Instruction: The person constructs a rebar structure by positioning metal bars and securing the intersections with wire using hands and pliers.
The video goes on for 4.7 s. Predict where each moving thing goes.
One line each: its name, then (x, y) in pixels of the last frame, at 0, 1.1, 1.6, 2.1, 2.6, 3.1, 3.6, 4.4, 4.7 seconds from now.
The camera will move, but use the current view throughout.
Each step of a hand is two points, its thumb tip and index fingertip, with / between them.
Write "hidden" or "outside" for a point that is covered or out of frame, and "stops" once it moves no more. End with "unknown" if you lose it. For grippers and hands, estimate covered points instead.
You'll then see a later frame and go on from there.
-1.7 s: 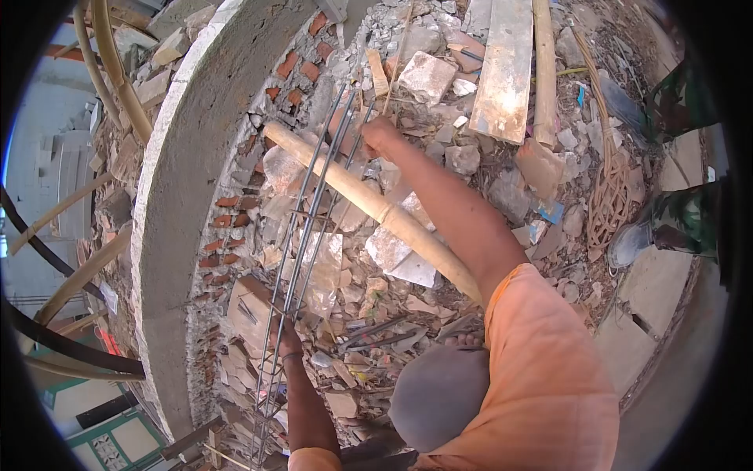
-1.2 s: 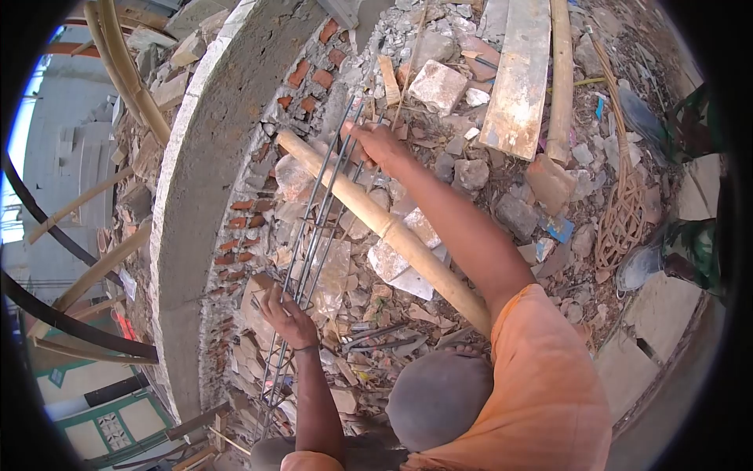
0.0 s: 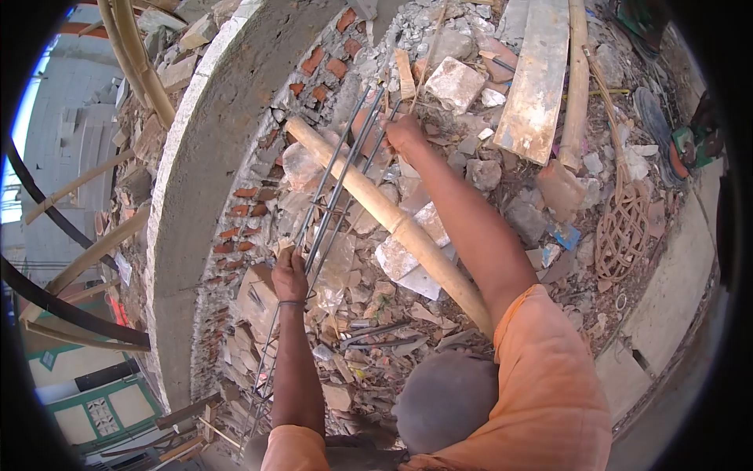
left hand: (297, 251)/(298, 252) (309, 253)/(308, 249) (315, 257)/(312, 253) (310, 256)/(309, 255) (308, 262)/(306, 261) (309, 259)/(309, 257) (311, 258)/(308, 258) (294, 245)/(299, 247) (309, 254)/(308, 252)
right hand: (380, 120)/(382, 131) (379, 132)/(383, 141) (381, 137)/(383, 144) (387, 127)/(391, 136) (389, 114)/(373, 110) (396, 111)/(391, 117) (390, 115)/(389, 119) (403, 97)/(403, 102) (381, 122)/(386, 130)

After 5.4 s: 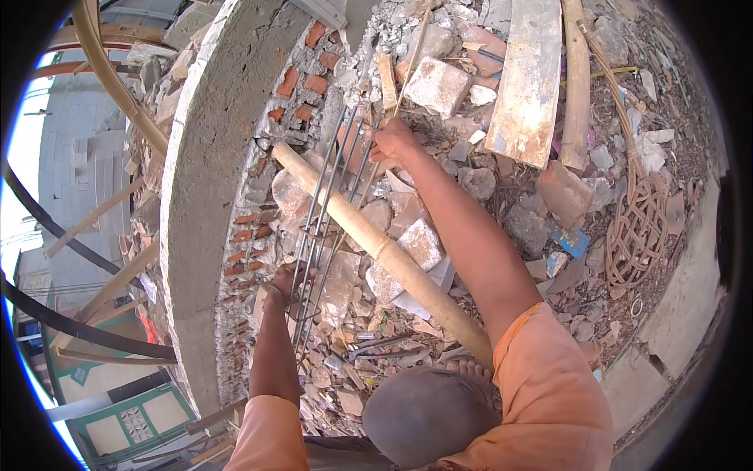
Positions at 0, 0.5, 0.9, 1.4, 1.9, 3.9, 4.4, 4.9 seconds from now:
long steel rebar cage: (302, 304) (300, 302) (297, 318) (296, 322) (360, 243) (360, 243) (360, 243) (270, 400)
left hand: (315, 272)/(312, 272) (302, 267)/(305, 270) (298, 272)/(300, 278) (300, 272)/(299, 267) (221, 326)/(217, 315) (186, 402)/(193, 399) (197, 408)/(202, 406) (283, 409)/(268, 399)
right hand: (366, 134)/(373, 142) (377, 119)/(386, 131) (344, 139)/(347, 148) (342, 138)/(346, 144) (318, 168)/(321, 167) (191, 402)/(194, 396) (197, 407)/(202, 406) (264, 400)/(264, 397)

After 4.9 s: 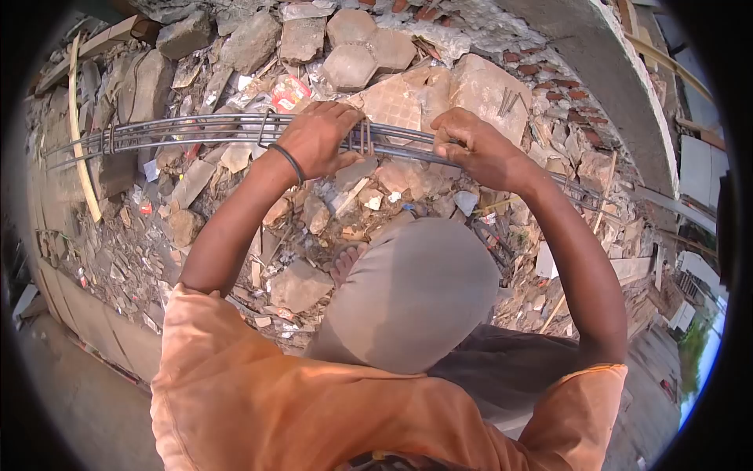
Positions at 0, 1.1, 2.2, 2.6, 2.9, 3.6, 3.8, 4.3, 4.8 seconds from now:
long steel rebar cage: (424, 146) (437, 150) (501, 166) (500, 165) (494, 164) (490, 163) (490, 164) (488, 164) (495, 164)
left hand: (356, 158)/(361, 113) (381, 136)/(364, 122) (511, 152)/(481, 156) (510, 157)/(482, 153) (490, 152)/(490, 151) (474, 152)/(487, 157) (471, 150)/(483, 155) (482, 153)/(489, 155) (592, 160)/(567, 153)
right hand: (440, 143)/(447, 142) (498, 124)/(503, 128) (538, 155)/(531, 156) (535, 154)/(530, 157) (534, 155)/(527, 156) (487, 195)/(486, 187) (487, 195)/(489, 186) (490, 199)/(488, 191) (599, 159)/(589, 155)

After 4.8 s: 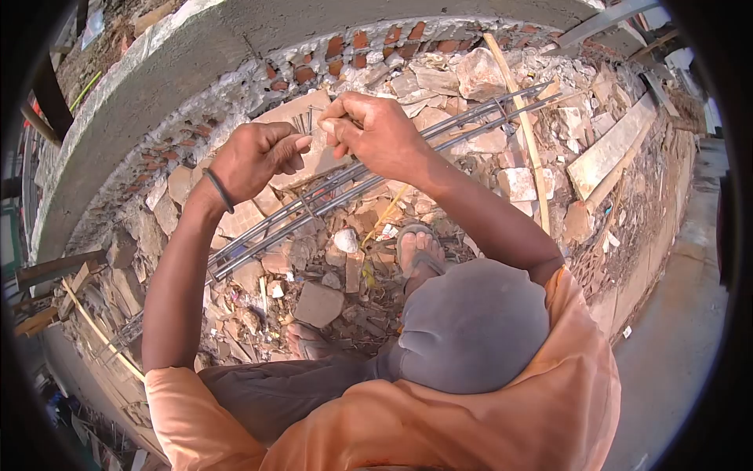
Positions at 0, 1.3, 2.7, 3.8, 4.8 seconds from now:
short thin tie wire: (315, 132) (294, 143) (303, 190) (304, 188) (293, 191)
left hand: (315, 140)/(301, 160) (283, 161)/(291, 173) (294, 215)/(298, 204) (300, 206)/(297, 197) (281, 180)/(278, 187)
right hand: (331, 123)/(330, 128) (316, 128)/(310, 125) (317, 190)/(315, 189) (316, 182)/(314, 182) (302, 184)/(297, 183)

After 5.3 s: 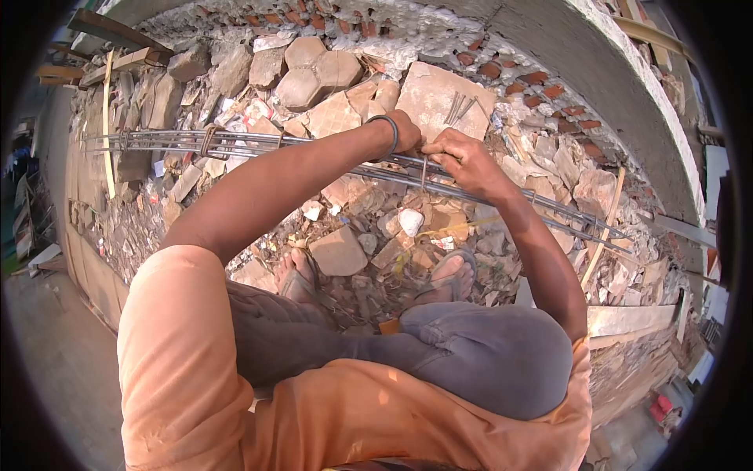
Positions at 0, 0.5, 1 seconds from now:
left hand: (420, 144)/(409, 145) (405, 155)/(423, 147) (405, 158)/(414, 151)

